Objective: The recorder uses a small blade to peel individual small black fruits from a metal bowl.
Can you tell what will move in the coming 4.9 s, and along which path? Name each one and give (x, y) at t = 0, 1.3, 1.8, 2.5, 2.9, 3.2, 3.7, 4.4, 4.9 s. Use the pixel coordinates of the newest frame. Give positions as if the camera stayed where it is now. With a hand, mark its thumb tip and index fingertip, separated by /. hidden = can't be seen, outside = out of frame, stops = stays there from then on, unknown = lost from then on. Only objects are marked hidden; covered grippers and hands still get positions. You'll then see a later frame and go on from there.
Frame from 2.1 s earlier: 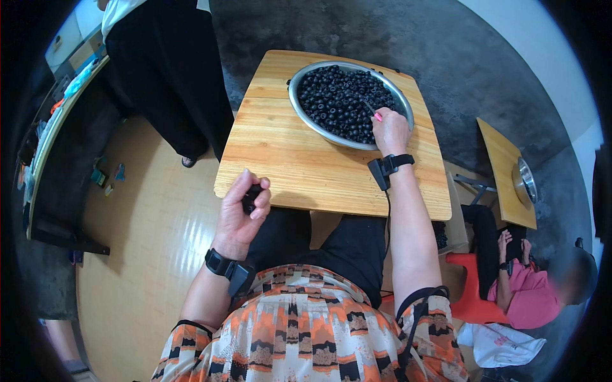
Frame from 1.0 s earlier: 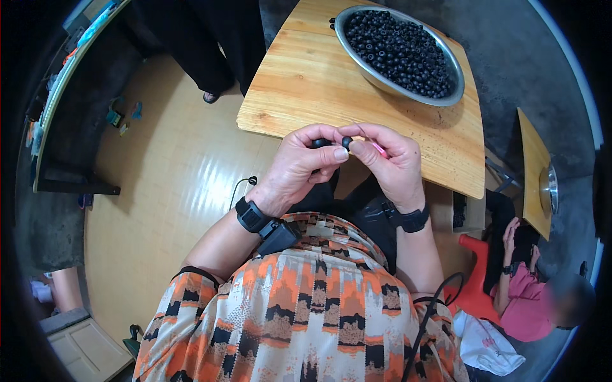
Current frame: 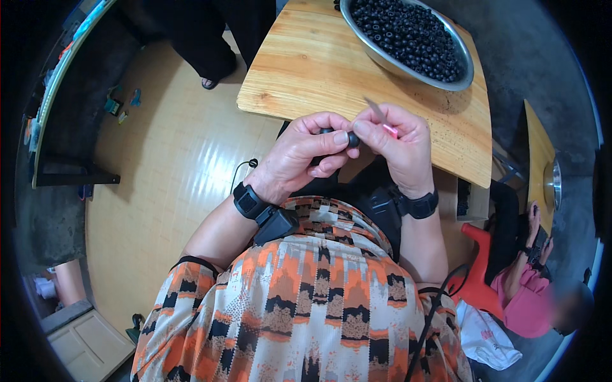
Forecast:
small blade with pink handle: (382, 119) (354, 141) (387, 118) (376, 95) (390, 112) (421, 82) (427, 50) (397, 107) (380, 122)
handful of small black fruits: (322, 148) (316, 142) (317, 142) (309, 145) (283, 119) (269, 117) (287, 124) (330, 142) (309, 121)
small black fruit: (353, 139) (345, 130) (344, 130) (331, 118) (291, 85) (275, 92) hidden hidden hidden
small black fruit: hidden hidden hidden hidden hidden hidden hidden (357, 98) (338, 120)
left hand: (342, 135)/(350, 131) (333, 129)/(340, 124) (332, 126)/(342, 126) (323, 113)/(335, 128) (274, 84)/(296, 87) (262, 94)/(280, 89) (277, 93)/(296, 104) (345, 109)/(357, 99) (333, 123)/(338, 111)
right hand: (360, 129)/(356, 125) (359, 151)/(367, 151) (369, 130)/(376, 122) (356, 106)/(355, 109) (371, 111)/(373, 119) (409, 80)/(411, 85) (428, 58)/(432, 57) (368, 108)/(363, 98) (355, 127)/(356, 102)

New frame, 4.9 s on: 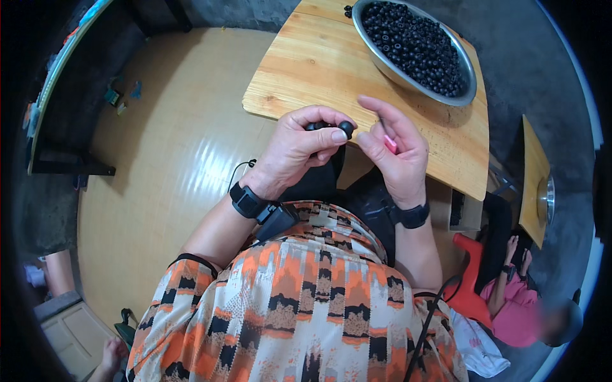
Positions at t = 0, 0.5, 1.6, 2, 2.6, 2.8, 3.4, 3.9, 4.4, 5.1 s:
small blade with pink handle: (386, 135) (384, 134) (371, 134) (362, 143) (380, 114) (395, 102) (389, 120) (406, 111) (415, 115) (410, 114)
handful of small black fruits: (318, 128) (318, 147) (318, 141) (320, 142) (320, 138) (318, 147) (325, 149) (185, 86) (78, 153) (57, 176)
small black fruit: (345, 129) (348, 135) (352, 134) (356, 139) (354, 162) (351, 149) (363, 159) (163, 44) (51, 126) hidden
left hand: (341, 132)/(346, 121) (336, 132)/(346, 125) (337, 125)/(353, 121) (338, 130)/(352, 126) (340, 142)/(354, 138) (334, 136)/(348, 132) (346, 142)/(353, 139) (175, 55)/(194, 36) (54, 138)/(54, 119) (30, 169)/(34, 146)
right hand: (362, 138)/(364, 113) (351, 148)/(352, 122) (377, 149)/(380, 150) (366, 155)/(375, 156) (391, 126)/(395, 133) (399, 117)/(400, 124) (365, 138)/(361, 134) (390, 114)/(390, 117) (401, 113)/(403, 120) (396, 111)/(401, 120)

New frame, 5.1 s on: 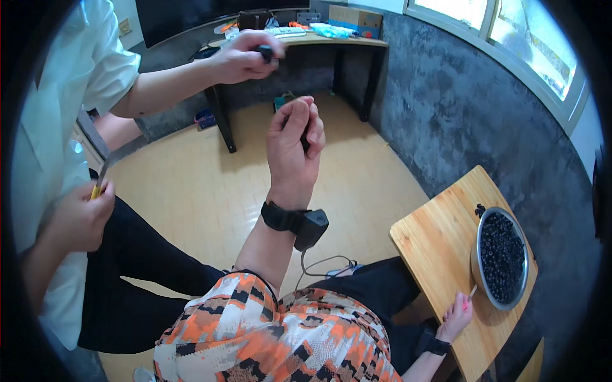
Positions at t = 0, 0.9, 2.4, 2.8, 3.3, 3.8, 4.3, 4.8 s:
small blade with pink handle: (469, 299) (467, 303) (470, 310) (459, 308) (464, 301) (466, 285) (441, 292) (439, 290)
handful of small black fruits: (305, 141) (355, 189) (422, 292) (422, 296) (423, 296) (420, 289) (418, 287) (412, 289)
small black fruit: hidden hidden (460, 289) (447, 295) (445, 295) (440, 285) (439, 281) (431, 292)
left hand: (295, 105)/(309, 101) (357, 166)/(369, 170) (445, 283)/(449, 285) (443, 290)/(446, 293) (440, 289)/(442, 295) (436, 280)/(436, 288) (432, 274)/(437, 281) (429, 285)/(431, 291)
right hand: (462, 292)/(461, 300) (459, 299)/(458, 300) (460, 295)/(468, 290) (445, 303)/(456, 296) (451, 298)/(452, 292) (458, 288)/(452, 289) (439, 298)/(442, 305) (438, 302)/(440, 308)

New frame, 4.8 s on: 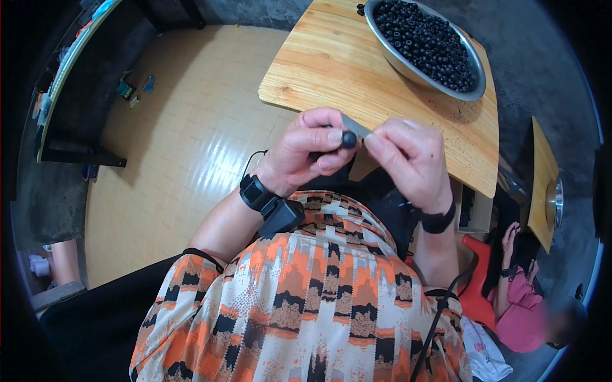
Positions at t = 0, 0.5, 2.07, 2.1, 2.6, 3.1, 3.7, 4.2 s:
small blade with pink handle: (359, 129) (401, 132) (366, 138) (366, 138) (396, 111) (376, 102) (435, 104) (457, 73)
handful of small black fruits: (317, 154) (323, 149) (323, 149) (323, 149) (321, 148) (315, 148) (100, 140) hidden
small black fruit: (348, 139) (355, 135) (352, 126) (352, 126) (350, 129) (343, 134) (76, 122) (39, 171)
left hand: (335, 133)/(347, 137) (340, 130)/(353, 132) (335, 125)/(350, 120) (336, 125)/(350, 120) (335, 122)/(347, 127) (333, 129)/(341, 130) (72, 141)/(77, 117) (45, 184)/(39, 151)
right hand: (369, 146)/(380, 151) (369, 146)/(370, 121) (366, 149)/(378, 149) (366, 149)/(378, 149) (378, 123)/(383, 119) (353, 116)/(356, 122) (422, 108)/(419, 110) (455, 76)/(456, 78)

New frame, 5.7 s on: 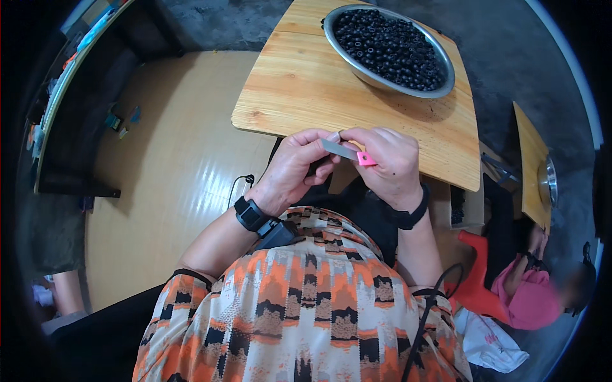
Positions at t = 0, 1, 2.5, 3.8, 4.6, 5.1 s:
small blade with pink handle: (352, 154) (353, 150) (333, 155) (368, 140) (338, 159) (336, 141)
handful of small black fruits: (317, 165) (303, 174) (306, 171) (307, 179) (309, 174) (303, 177)
left hand: (330, 138)/(337, 145) (311, 144)/(325, 149) (308, 138)/(320, 152) (324, 152)/(333, 155) (319, 144)/(334, 147) (315, 153)/(329, 158)
right hand: (351, 148)/(351, 138) (331, 160)/(331, 141) (331, 166)/(347, 166) (345, 154)/(339, 147) (340, 168)/(354, 170) (345, 154)/(357, 161)

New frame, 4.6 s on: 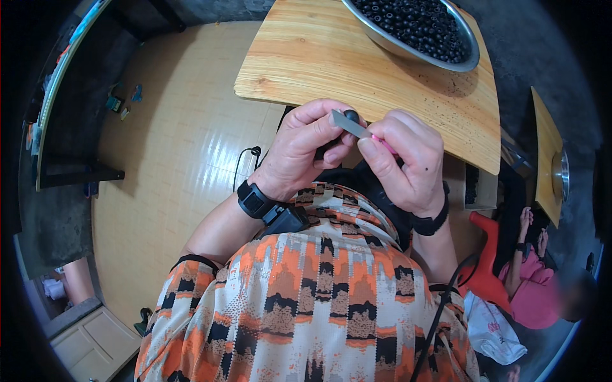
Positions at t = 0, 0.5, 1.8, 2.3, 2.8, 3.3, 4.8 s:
small blade with pink handle: (361, 132) (357, 110) (439, 64) (446, 41) (456, 69) (396, 117) (388, 110)
handful of small black fruits: (325, 148) (319, 151) (311, 144) (313, 130) (315, 137) (325, 139) (322, 149)
small black fruit: (351, 117) (344, 128) (330, 125) hidden hidden hidden hidden
small black fruit: hidden hidden hidden hidden (425, 58) (357, 107) (349, 125)
left hand: (338, 113)/(356, 117) (334, 123)/(349, 130) (317, 121)/(337, 127) (311, 103)/(328, 115) (331, 110)/(338, 115) (345, 108)/(358, 106) (337, 119)/(347, 121)
right hand: (364, 143)/(379, 145) (368, 126)/(380, 135) (425, 57)/(426, 63) (445, 54)/(451, 52) (429, 68)/(431, 61) (361, 114)/(361, 107) (360, 121)/(358, 116)

